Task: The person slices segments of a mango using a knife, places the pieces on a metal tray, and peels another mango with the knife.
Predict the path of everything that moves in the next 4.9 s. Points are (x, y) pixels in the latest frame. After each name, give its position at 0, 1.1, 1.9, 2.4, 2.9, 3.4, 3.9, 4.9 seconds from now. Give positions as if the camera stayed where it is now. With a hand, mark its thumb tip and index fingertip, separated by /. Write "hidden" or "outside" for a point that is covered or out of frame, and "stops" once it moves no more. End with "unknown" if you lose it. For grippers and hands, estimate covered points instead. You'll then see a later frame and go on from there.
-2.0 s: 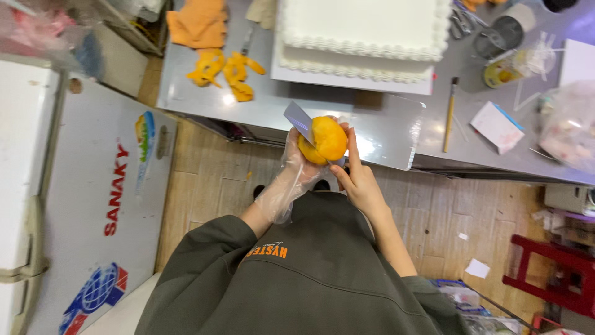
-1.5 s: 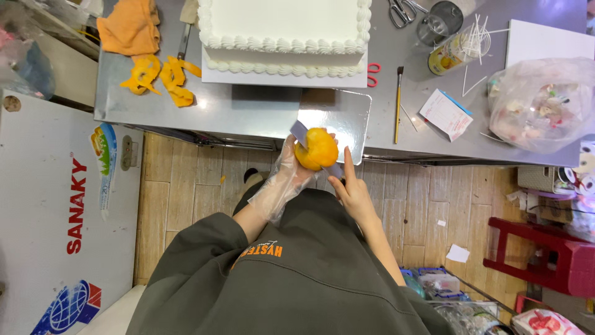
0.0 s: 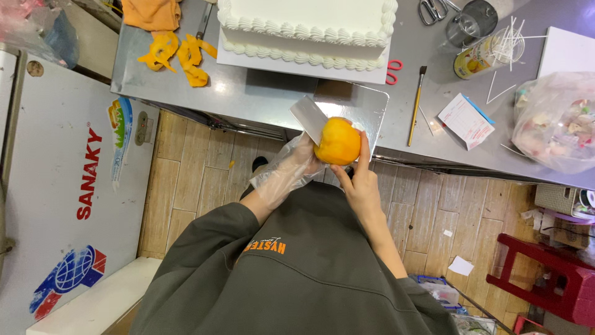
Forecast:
long knife with black handle: (321, 133) (353, 174) (356, 147) (348, 169) (323, 165) (332, 167) (329, 164) (321, 142)
peeled mango: (337, 141) (315, 145) (326, 131) (326, 137) (323, 129) (324, 125) (326, 126) (332, 138)
left hand: (318, 117)/(346, 119) (306, 124)/(334, 131) (297, 111)/(328, 108) (303, 116)/(330, 124) (305, 118)/(334, 104) (306, 106)/(327, 102) (310, 107)/(332, 101) (319, 114)/(338, 113)
right hand: (331, 166)/(367, 131) (364, 195)/(364, 139) (358, 168)/(334, 179) (350, 160)/(354, 131) (324, 184)/(352, 142) (338, 187)/(365, 145) (336, 186)/(366, 141) (337, 163)/(362, 121)

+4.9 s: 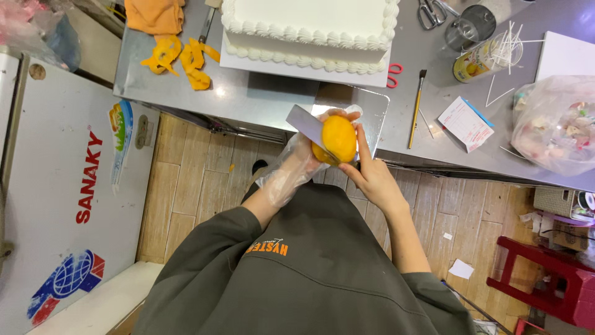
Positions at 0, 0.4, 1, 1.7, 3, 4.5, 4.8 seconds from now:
long knife with black handle: (324, 143) (318, 138) (332, 137) (352, 145) (334, 144) (318, 134) (318, 121)
peeled mango: (335, 140) (317, 139) (314, 136) (307, 127) (319, 136) (321, 116) (325, 121)
round mango half: hidden hidden (330, 128) (345, 122) (358, 135) stops
left hand: (322, 115)/(341, 115) (309, 110)/(333, 113) (304, 116)/(320, 116) (303, 121)/(308, 111) (311, 122)/(326, 116) (302, 105)/(320, 94) (309, 109)/(328, 98)
right hand: (340, 164)/(364, 123) (338, 164)/(349, 131) (338, 147)/(344, 122) (357, 143)/(346, 143) (332, 163)/(338, 140) (323, 153)/(351, 122) (327, 146)/(353, 116)

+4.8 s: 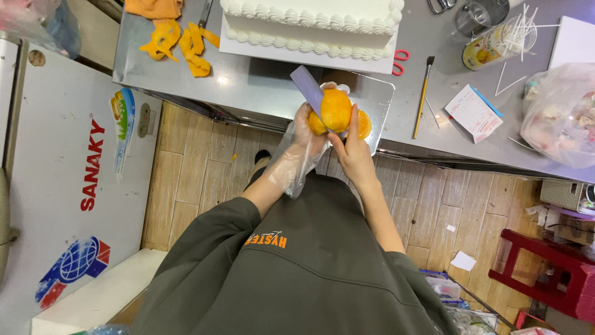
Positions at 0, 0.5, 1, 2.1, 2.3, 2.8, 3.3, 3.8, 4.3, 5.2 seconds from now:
long knife with black handle: (322, 112) (319, 115) (333, 116) (317, 133) (314, 126) (320, 123) (340, 109) (344, 139) (319, 143) (324, 118)
peeled mango: (329, 112) (309, 124) (301, 124) (323, 114) (317, 116) (321, 134) (315, 118) (309, 113) (321, 112) (315, 132)
domed mango half: hidden (325, 117) (339, 100) stops
left hand: (312, 98)/(332, 87) (299, 106)/(317, 102) (288, 109)/(309, 108) (320, 105)/(324, 97) (308, 104)/(318, 100) (321, 120)/(335, 106) (308, 99)/(320, 99) (302, 105)/(322, 91) (319, 96)/(326, 92) (316, 112)/(327, 109)
right hand: (331, 137)/(358, 106) (328, 138)/(348, 110) (332, 127)/(350, 110) (320, 150)/(343, 112) (324, 144)/(342, 105) (330, 140)/(339, 107) (342, 123)/(348, 101) (345, 156)/(354, 132) (322, 157)/(339, 123) (330, 134)/(340, 106)

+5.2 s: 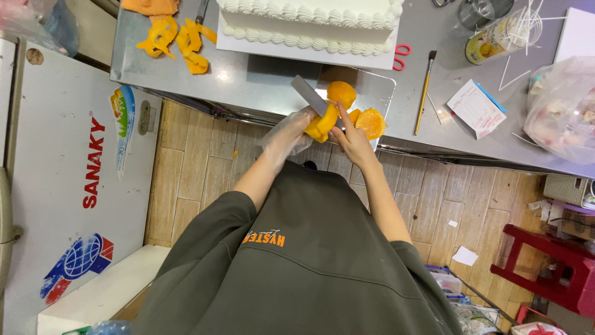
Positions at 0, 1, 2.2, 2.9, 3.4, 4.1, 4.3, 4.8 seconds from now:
long knife with black handle: (327, 113) (405, 120) (393, 126) (392, 153) (363, 177) (357, 160) (359, 153) (380, 172)
peeled mango: (317, 128) (315, 126) (288, 126) (246, 97) (159, 45) (156, 29) stops
shiny square metal tray: (353, 106) (353, 106) (353, 116) (341, 117) (338, 125) (345, 109) stops
round mango half: (370, 124) (370, 124) (370, 106) (353, 103) (349, 111) (356, 97) stops
domed mango half: (341, 94) (341, 94) (348, 92) (331, 89) (327, 97) (334, 83) stops
short mango strip: (353, 115) (353, 115) (343, 128) (325, 125) (323, 132) (332, 122) stops
long mango strip: (328, 118) (338, 114) (340, 111) (324, 109) (316, 115) (314, 107) (314, 107) (330, 105)
left hand: (319, 107)/(330, 104) (323, 126)/(324, 112) (277, 125)/(312, 104) (221, 82)/(244, 85) (162, 51)/(152, 40) (180, 72)/(174, 62) (272, 121)/(276, 111) (321, 117)/(321, 104)
right hand: (332, 129)/(344, 101) (389, 133)/(409, 117) (376, 128)/(409, 124) (375, 147)/(408, 148) (346, 163)/(383, 175) (348, 172)/(365, 159) (355, 168)/(364, 153) (379, 182)/(383, 167)

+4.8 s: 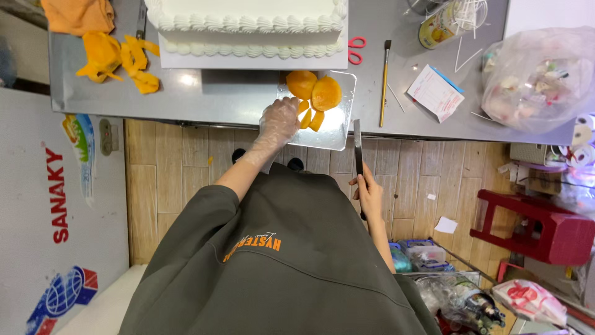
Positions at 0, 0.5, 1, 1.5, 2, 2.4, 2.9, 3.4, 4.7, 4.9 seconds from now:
long knife with black handle: (359, 166) (350, 158) (319, 154) (341, 151) (365, 170) (369, 172) (327, 144) (326, 133) (320, 133) (316, 135)
round mango half: (325, 94) (325, 94) (325, 94) (325, 94) (330, 87) (334, 82) (282, 111) (306, 117) stops
short mango strip: (306, 119) (306, 119) (306, 119) (322, 109) stops
long mango strip: (301, 107) (301, 111) (295, 103) (306, 113) (312, 119) (316, 123) (316, 123) hidden hidden hidden
left hand: (295, 119)/(293, 107) (290, 112)/(297, 112) (284, 108)/(292, 99) (312, 131)/(315, 107) (333, 104)/(351, 79) (324, 98)/(339, 85) (292, 112)/(278, 96) (303, 136)/(304, 118) (300, 134)/(302, 118) (300, 135)/(296, 118)
right hand: (360, 176)/(361, 160) (353, 169)/(351, 155) (326, 163)/(320, 149) (347, 162)/(344, 149) (366, 180)/(364, 167) (371, 181)/(370, 169) (333, 153)/(329, 144) (330, 145)/(330, 135) (325, 146)/(328, 138) (319, 148)/(322, 141)

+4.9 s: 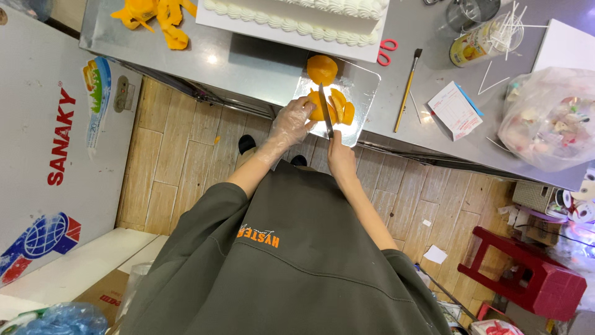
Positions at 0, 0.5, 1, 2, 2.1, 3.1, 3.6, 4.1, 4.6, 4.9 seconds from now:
long knife with black handle: (329, 126) (326, 122) (326, 118) (320, 127) (328, 138) (354, 172) (342, 155) (339, 154) stops
round mango half: (321, 107) (320, 110) (316, 101) (317, 103) (319, 103) (336, 108) (323, 108) (313, 110) stops
left hand: (313, 123)/(312, 105) (315, 126)/(314, 110) (309, 117)/(308, 99) (306, 107)/(303, 88) (303, 110)/(304, 95) (317, 114)/(329, 109) (314, 120)/(314, 95) (287, 100)/(297, 94) (301, 97)/(296, 86) (303, 95)/(300, 86)
right hand: (330, 140)/(334, 134) (326, 135)/(331, 129) (328, 134)/(333, 128) (323, 138)/(327, 134) (331, 150)/(334, 146) (355, 184)/(354, 186) (344, 168)/(344, 168) (342, 169)/(341, 167) stops

